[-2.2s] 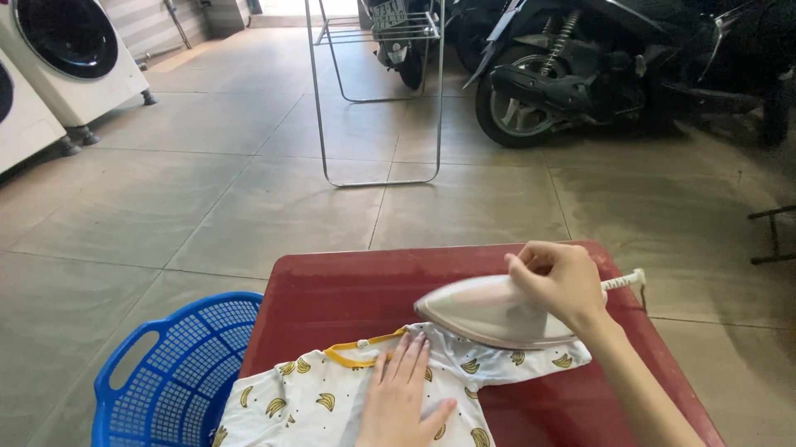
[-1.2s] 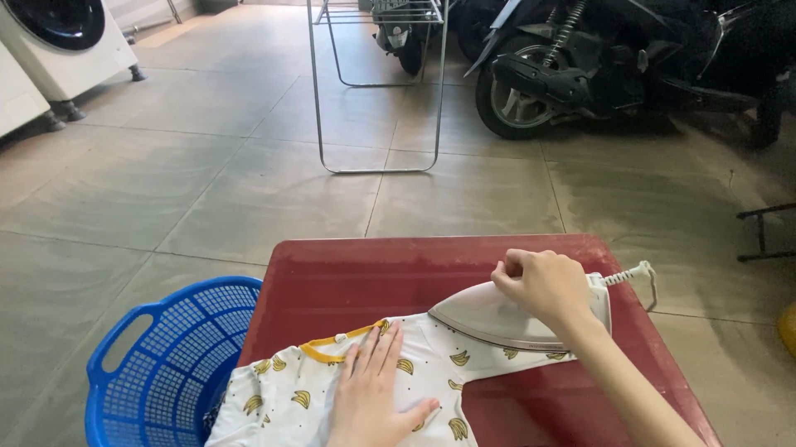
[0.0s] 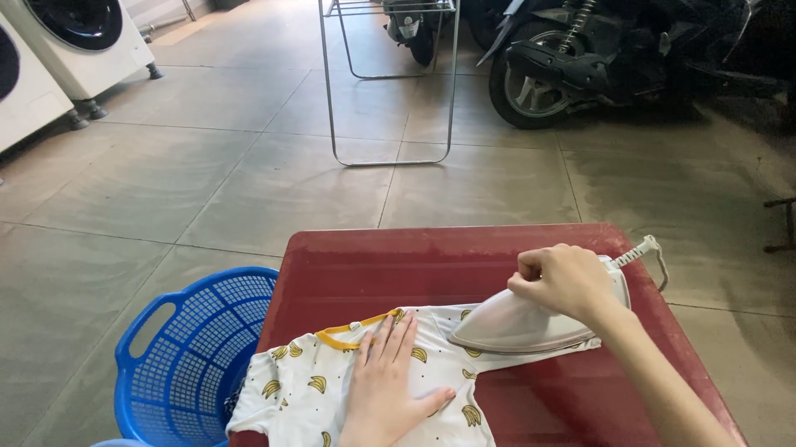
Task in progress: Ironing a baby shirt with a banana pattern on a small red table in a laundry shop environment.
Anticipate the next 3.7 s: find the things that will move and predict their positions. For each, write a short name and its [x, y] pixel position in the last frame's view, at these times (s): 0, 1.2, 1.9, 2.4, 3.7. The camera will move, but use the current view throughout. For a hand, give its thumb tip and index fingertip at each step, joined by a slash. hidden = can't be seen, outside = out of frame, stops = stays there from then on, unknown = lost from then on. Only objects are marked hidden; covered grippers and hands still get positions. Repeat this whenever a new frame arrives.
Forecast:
left hand: [451, 391]/[413, 320] [450, 390]/[413, 321] [450, 389]/[413, 320] [450, 389]/[415, 321] [93, 129]/[102, 124]

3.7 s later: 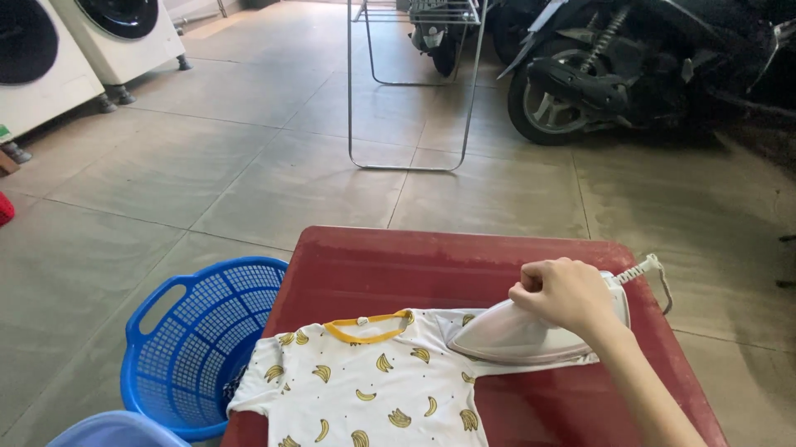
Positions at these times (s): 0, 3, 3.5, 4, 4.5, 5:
right hand: [519, 289]/[538, 301] [517, 287]/[534, 300] [522, 282]/[533, 296] [531, 284]/[546, 299] [526, 273]/[537, 285] [526, 273]/[536, 290]

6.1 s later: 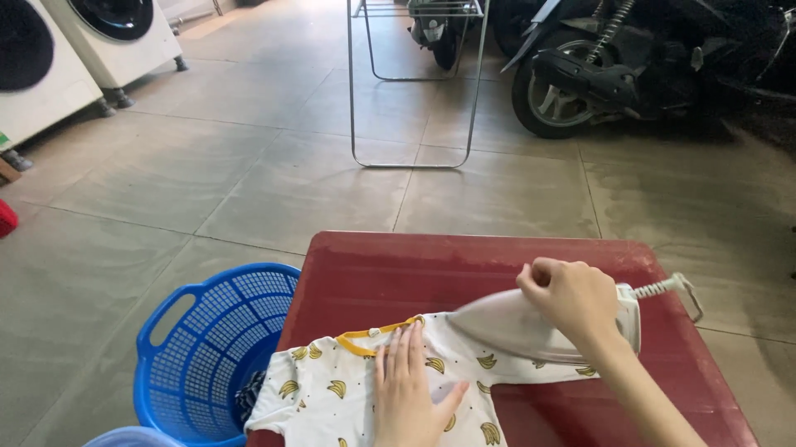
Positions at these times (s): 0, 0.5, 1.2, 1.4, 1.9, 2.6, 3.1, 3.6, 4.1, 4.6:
white electric iron: [547, 325] [538, 312] [525, 327] [523, 342] [533, 337] [527, 315] [533, 322] [530, 330] [529, 335] [526, 335]
left hand: [463, 381]/[417, 328] [419, 325]/[425, 321] [401, 317]/[408, 312] [399, 310]/[405, 308] [414, 318]/[413, 307] [408, 319]/[410, 304] stops
right hand: [529, 272]/[539, 288] [558, 256]/[548, 271] [535, 275]/[536, 297] [505, 296]/[512, 309] [511, 290]/[523, 302] [500, 262]/[520, 282] [510, 278]/[524, 291] [512, 288]/[521, 294] [509, 294]/[521, 301] [505, 295]/[521, 305]

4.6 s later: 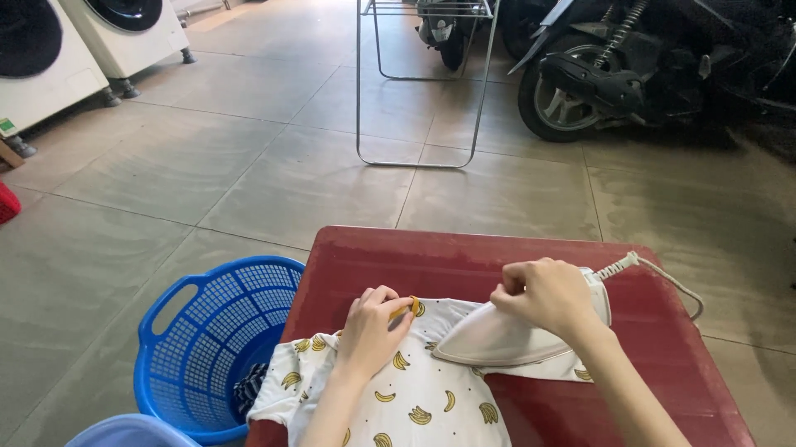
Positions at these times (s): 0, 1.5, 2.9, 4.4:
white electric iron: [522, 329] [511, 328] [510, 313] [591, 346]
right hand: [503, 290]/[518, 300] [492, 293]/[507, 301] [491, 272]/[503, 282] [581, 309]/[591, 317]

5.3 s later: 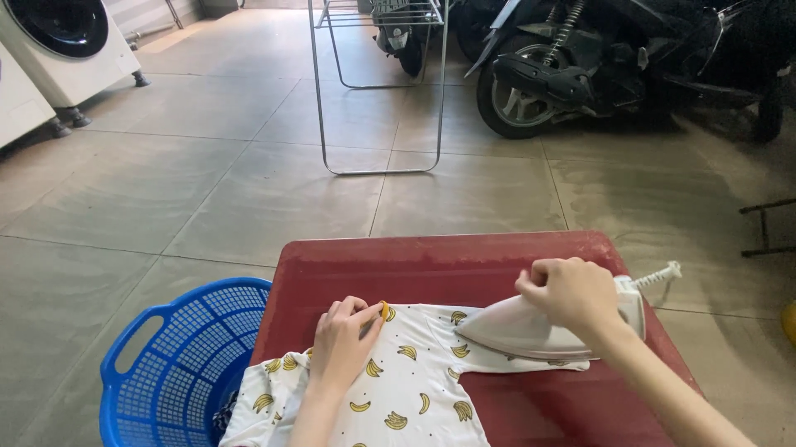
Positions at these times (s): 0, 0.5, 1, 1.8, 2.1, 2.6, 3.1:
white electric iron: [550, 325] [540, 330] [535, 327] [529, 325] [526, 325] [528, 323] [576, 222]
right hand: [526, 282]/[544, 299] [519, 292]/[540, 302] [513, 285]/[532, 298] [508, 281]/[526, 295] [507, 278]/[519, 294] [510, 317]/[514, 294] [596, 205]/[604, 203]

